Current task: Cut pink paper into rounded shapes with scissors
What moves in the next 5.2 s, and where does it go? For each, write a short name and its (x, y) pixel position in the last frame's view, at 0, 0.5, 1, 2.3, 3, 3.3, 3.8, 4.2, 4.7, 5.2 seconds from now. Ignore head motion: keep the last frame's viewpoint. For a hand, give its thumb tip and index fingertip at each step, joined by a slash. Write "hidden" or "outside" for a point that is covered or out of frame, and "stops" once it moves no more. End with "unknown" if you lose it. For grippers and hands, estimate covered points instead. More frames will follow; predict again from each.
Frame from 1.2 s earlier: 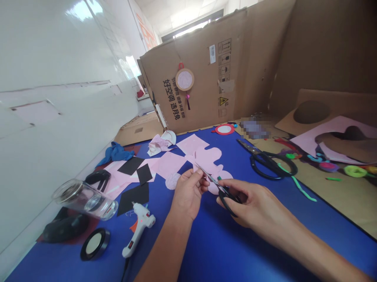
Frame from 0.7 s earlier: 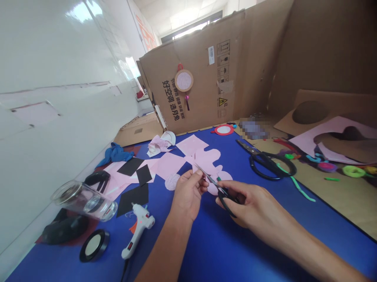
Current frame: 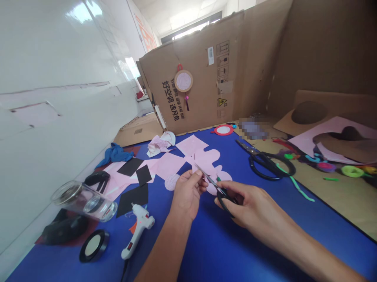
left hand: (205, 170)/(202, 176) (206, 170)/(202, 176) (204, 170)/(201, 176) (205, 169)/(203, 176) (204, 170)/(204, 176) (203, 170)/(203, 176) (200, 169)/(200, 169) (199, 169)/(198, 163) (201, 170)/(197, 164) (200, 170)/(199, 175)
right hand: (219, 198)/(216, 199) (218, 198)/(215, 198) (218, 199)/(214, 198) (219, 197)/(214, 197) (218, 197)/(212, 188) (216, 197)/(211, 186) (216, 196)/(212, 184) (216, 196)/(212, 186) (213, 198)/(210, 188) (210, 200)/(208, 187)

